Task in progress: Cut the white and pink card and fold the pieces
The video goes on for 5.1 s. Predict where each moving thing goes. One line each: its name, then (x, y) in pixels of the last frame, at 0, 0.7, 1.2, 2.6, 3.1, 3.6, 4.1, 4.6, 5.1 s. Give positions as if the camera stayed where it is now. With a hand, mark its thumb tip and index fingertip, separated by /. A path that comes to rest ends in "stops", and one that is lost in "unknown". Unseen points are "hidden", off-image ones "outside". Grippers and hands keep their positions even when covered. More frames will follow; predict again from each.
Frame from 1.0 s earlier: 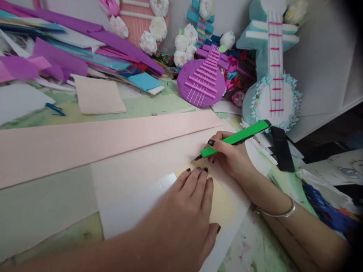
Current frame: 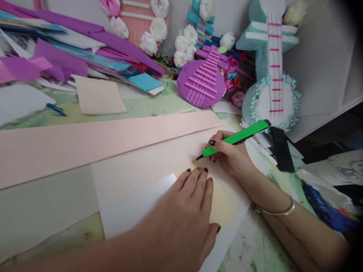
green utility knife: (235, 138) (237, 137) (238, 136) (239, 135) (239, 134) (240, 135) (240, 134) (240, 134) (245, 132)
right hand: (210, 143)/(217, 148) (212, 141)/(220, 147) (215, 139)/(221, 145) (216, 139)/(222, 143) (217, 139)/(223, 144) (217, 139)/(224, 143) (218, 138)/(225, 143) (218, 138)/(225, 143) (230, 128)/(233, 133)

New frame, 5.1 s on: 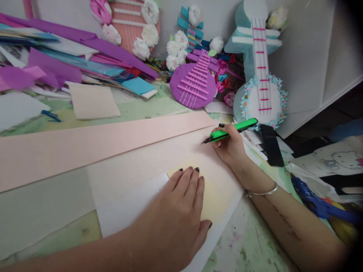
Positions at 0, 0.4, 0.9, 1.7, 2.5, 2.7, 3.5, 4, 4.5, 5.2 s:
green utility knife: (233, 130) (235, 129) (233, 129) (231, 130) (231, 129) (240, 124) (298, 110) (308, 108) (316, 109) (308, 110)
yellow square card: (209, 199) (185, 244) outside stops
long folded pale pink sheet: (126, 156) (126, 156) (126, 156) (126, 156) (131, 152) (131, 152) (105, 150) (92, 156) (125, 154) (125, 154)
left hand: (212, 219)/(204, 181) (207, 248)/(178, 259) (210, 228)/(207, 201) (208, 223)/(218, 221) (231, 216)/(222, 211) (230, 206)/(221, 203) (228, 168)/(228, 168) (235, 141)/(227, 144) outside/(238, 206) outside/(217, 214)
right hand: (219, 127)/(223, 132) (220, 123)/(221, 127) (220, 122)/(221, 127) (218, 124)/(217, 128) (218, 123)/(218, 127) (229, 116)/(228, 122) (284, 91)/(284, 99) (293, 89)/(292, 97) (301, 87)/(302, 99) (288, 89)/(289, 101)

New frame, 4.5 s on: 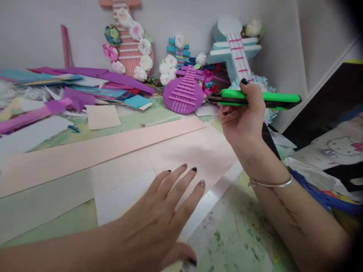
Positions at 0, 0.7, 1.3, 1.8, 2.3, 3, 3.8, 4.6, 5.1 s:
green utility knife: (257, 98) (249, 101) (233, 107) (233, 202) (226, 215) (220, 208) stops
left hand: (197, 242)/(200, 185) (179, 248)/(191, 197) (180, 247)/(182, 190) (179, 233)/(191, 194) (176, 229)/(192, 199) (173, 231)/(190, 187) (168, 229)/(191, 189) (167, 230)/(189, 187) (165, 228)/(188, 188)
right hand: (242, 84)/(244, 93) (230, 87)/(233, 96) (215, 90)/(203, 102) (204, 190)/(198, 182) (208, 212)/(197, 203) (205, 217)/(200, 190) (204, 215)/(199, 189) stops

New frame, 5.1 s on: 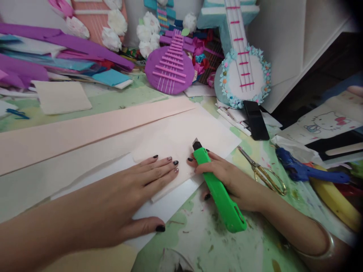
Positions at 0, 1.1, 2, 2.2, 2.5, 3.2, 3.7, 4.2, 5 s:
green utility knife: (218, 188) (219, 189) (213, 177) (212, 175) (206, 171) (208, 169) (199, 161) (199, 160) (193, 155)
left hand: (160, 219)/(184, 175) (160, 221)/(185, 175) (159, 224)/(178, 167) (159, 224)/(176, 160) (156, 224)/(171, 158) (156, 228)/(171, 153) (157, 219)/(168, 154) (149, 219)/(166, 153) (155, 212)/(166, 150)
right hand: (203, 198)/(195, 176) (204, 200)/(195, 178) (200, 188)/(188, 166) (196, 187)/(186, 161) (194, 183)/(183, 160) (195, 182)/(184, 155) (189, 176)/(179, 151) (190, 175)/(178, 152) (183, 170)/(175, 144)

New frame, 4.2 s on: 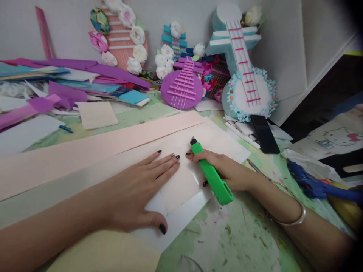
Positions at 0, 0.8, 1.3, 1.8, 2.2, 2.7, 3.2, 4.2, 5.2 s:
green utility knife: (211, 172) (205, 168) (218, 162) (231, 156) (230, 157) (229, 156) (213, 174) stops
small pale pink paper piece: (180, 186) (180, 186) (180, 186) (193, 178) (190, 177) (172, 151) (161, 144) (166, 144) (166, 144)
left hand: (167, 226)/(181, 165) (172, 219)/(180, 162) (182, 214)/(187, 179) (198, 211)/(193, 185) (187, 189)/(186, 191) (163, 129)/(162, 134) (147, 122)/(147, 127) (147, 123)/(146, 127) (159, 131)/(146, 123)
right hand: (203, 186)/(191, 164) (196, 181)/(188, 157) (204, 173)/(198, 148) (213, 158)/(214, 138) (212, 160)/(215, 139) (212, 160)/(214, 138) (201, 184)/(196, 161) stops

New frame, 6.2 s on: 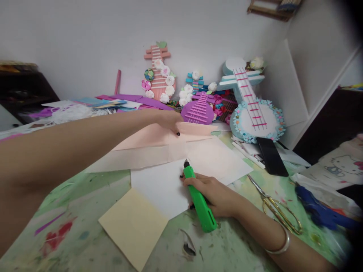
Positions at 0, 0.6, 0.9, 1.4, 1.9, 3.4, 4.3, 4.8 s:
green utility knife: (199, 197) (199, 197) (199, 198) (199, 198) (198, 197) (218, 172) (235, 154) (235, 155)
long folded pale pink sheet: (156, 144) (157, 143) (158, 143) (158, 143) (160, 141) (150, 154) (150, 157) (150, 157)
left hand: (177, 135)/(179, 131) (178, 134)/(181, 131) (179, 134)/(182, 130) (179, 134)/(182, 131) (180, 130)/(183, 126) (151, 128)/(150, 127) (177, 144)/(171, 141) (172, 143)/(169, 141)
right hand: (193, 206)/(183, 188) (193, 206)/(183, 188) (193, 206)/(183, 188) (192, 208)/(183, 187) (193, 207)/(183, 187) (212, 176)/(209, 162) (240, 156)/(231, 144) (237, 148)/(231, 145)

